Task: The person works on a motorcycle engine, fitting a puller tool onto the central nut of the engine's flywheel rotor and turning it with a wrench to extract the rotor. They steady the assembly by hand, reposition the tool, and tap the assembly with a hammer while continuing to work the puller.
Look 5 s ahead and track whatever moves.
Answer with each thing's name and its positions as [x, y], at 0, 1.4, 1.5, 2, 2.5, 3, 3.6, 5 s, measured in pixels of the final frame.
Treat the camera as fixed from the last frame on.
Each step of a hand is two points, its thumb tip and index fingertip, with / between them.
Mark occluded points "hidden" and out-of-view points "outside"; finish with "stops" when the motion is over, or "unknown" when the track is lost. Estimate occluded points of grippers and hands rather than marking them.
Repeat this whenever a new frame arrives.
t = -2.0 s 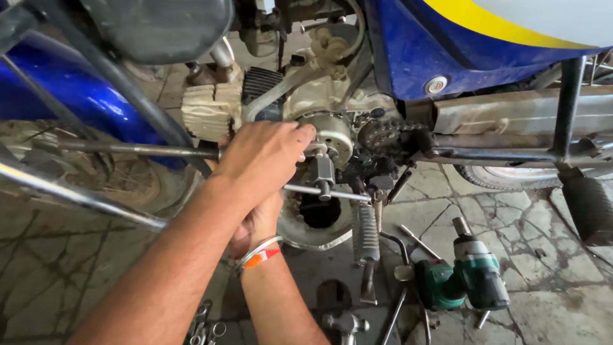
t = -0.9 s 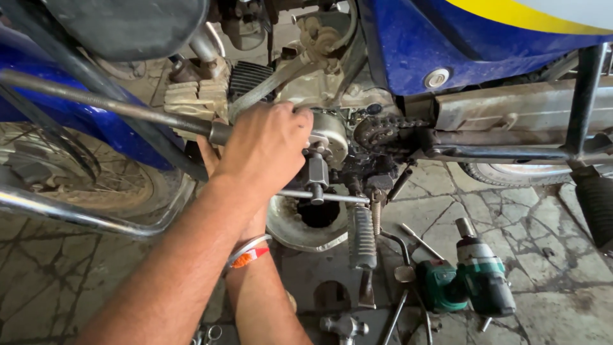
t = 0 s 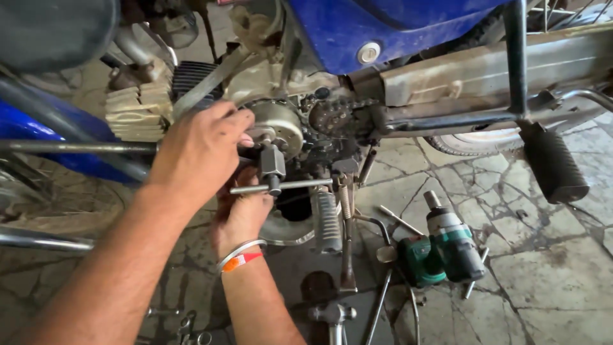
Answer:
long-handled Y-shaped flywheel holder wrench: [148, 149] [151, 157] [149, 157] [154, 157] [153, 166] [163, 172] [159, 169] [175, 174]
left hand: [233, 139]/[249, 123] [164, 143]/[169, 150] [163, 144]/[167, 151] [161, 133]/[181, 171] [160, 131]/[177, 162] [150, 153]/[149, 192] [178, 185]/[174, 164] [180, 185]/[178, 179]
right hand: [253, 165]/[250, 172] [250, 171]/[249, 177] [250, 172]/[248, 177] [250, 175]/[252, 177] [251, 175]/[251, 178] [254, 176]/[254, 180] [253, 173]/[250, 177] [253, 178]/[265, 170]

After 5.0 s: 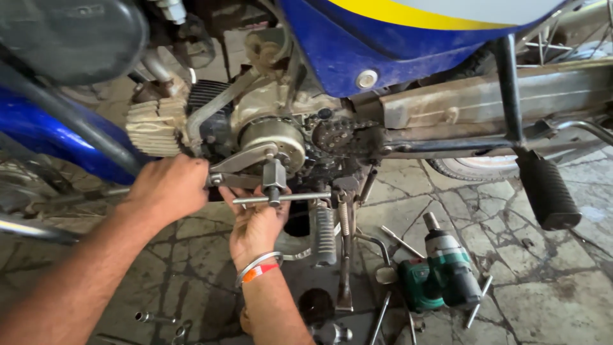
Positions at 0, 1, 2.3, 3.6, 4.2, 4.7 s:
left hand: [194, 190]/[194, 185] [197, 187]/[193, 184] [201, 195]/[196, 175] [209, 186]/[195, 168] [222, 174]/[226, 160] [219, 172]/[220, 157]
right hand: [259, 187]/[272, 181] [264, 188]/[274, 187] [262, 182]/[261, 185] [234, 164]/[248, 163] [239, 167]/[249, 166] [245, 168]/[249, 166]

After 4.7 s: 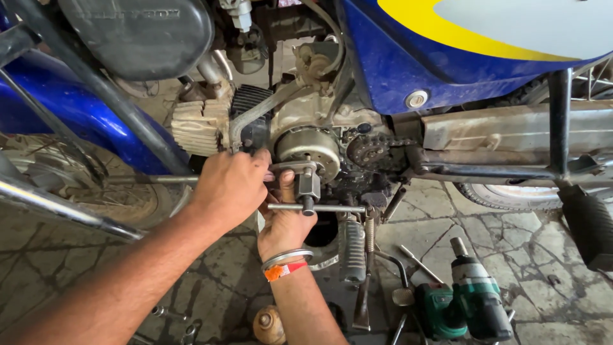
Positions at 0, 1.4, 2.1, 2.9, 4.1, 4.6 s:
long-handled Y-shaped flywheel holder wrench: [230, 178] [220, 196] [192, 169] [232, 200] [251, 185] [254, 184]
left hand: [258, 176]/[261, 161] [264, 182]/[251, 173] [260, 181]/[254, 169] [228, 199]/[226, 187] [240, 186]/[251, 170] [245, 186]/[256, 170]
right hand: [286, 174]/[287, 172] [276, 184]/[278, 181] [273, 185]/[266, 179] [253, 197]/[248, 195] [263, 193]/[266, 194] [287, 217]/[291, 208]

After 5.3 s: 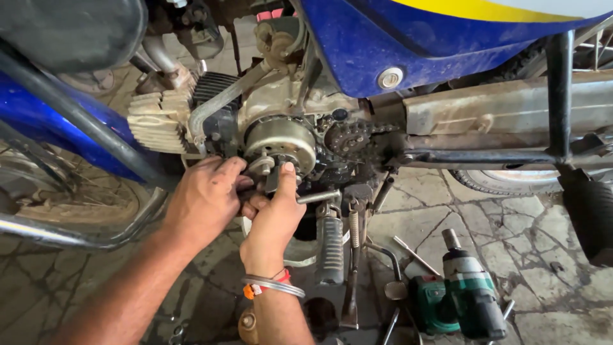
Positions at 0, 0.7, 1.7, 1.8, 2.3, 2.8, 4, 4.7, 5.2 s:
long-handled Y-shaped flywheel holder wrench: [244, 180] [241, 182] [256, 177] [254, 179] [255, 174] [258, 175] [263, 172] [250, 176] [263, 172]
left hand: [236, 186]/[243, 167] [236, 188]/[234, 174] [244, 181]/[245, 171] [243, 183]/[246, 172] [247, 178]/[248, 172] [246, 179]/[247, 176] [266, 163]/[254, 161] [254, 171]/[262, 150] [273, 191]/[273, 139]
right hand: [291, 166]/[270, 179] [285, 169]/[263, 185] [213, 216]/[219, 199] [211, 213]/[214, 201] [225, 213]/[233, 198] [270, 203]/[278, 189] [261, 195]/[251, 193] [232, 189]/[237, 180] [234, 195]/[237, 187]

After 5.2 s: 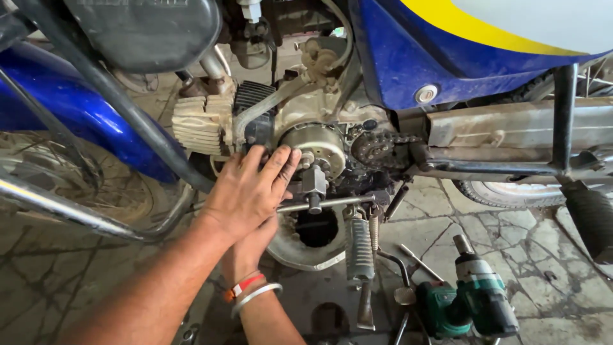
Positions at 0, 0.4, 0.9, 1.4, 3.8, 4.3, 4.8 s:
long-handled Y-shaped flywheel holder wrench: [278, 177] [277, 175] [270, 174] [273, 181] [234, 195] stops
steel flywheel puller with T-bar: [314, 187] [314, 187] [314, 187] [314, 187] [314, 190] [306, 193] [298, 193]
steel ball-peen hammer: hidden hidden outside outside hidden [438, 285] [605, 174]
left hand: [288, 195]/[294, 148] [285, 195]/[293, 146] [279, 196]/[292, 149] [275, 195]/[291, 153] [312, 200]/[282, 209] [305, 205]/[276, 219] [302, 203]/[275, 215]
right hand: [246, 198]/[248, 191] [256, 206]/[256, 199] [297, 199]/[328, 156] [293, 198]/[323, 159] unknown

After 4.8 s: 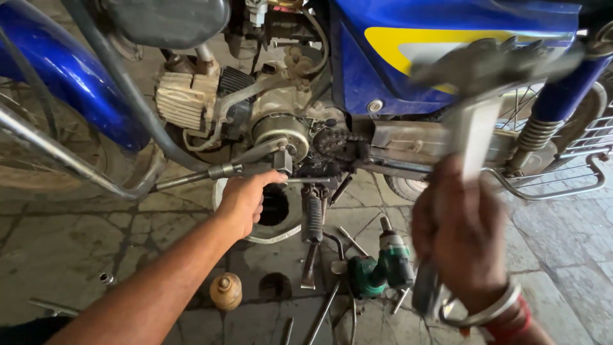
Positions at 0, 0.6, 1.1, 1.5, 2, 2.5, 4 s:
steel ball-peen hammer: [466, 158] [432, 180] [391, 201] [414, 181] [403, 196] [393, 210] [369, 219]
left hand: [283, 178]/[260, 186] [282, 175]/[262, 188] [283, 177]/[250, 181] [286, 180]/[251, 184] [287, 181]/[247, 177] [286, 181]/[256, 184] [277, 174]/[267, 183]
right hand: [447, 172]/[414, 194] [425, 171]/[417, 203] [385, 196]/[379, 227] [398, 183]/[382, 217] [395, 192]/[380, 223] [394, 201]/[378, 233] [381, 201]/[356, 234]

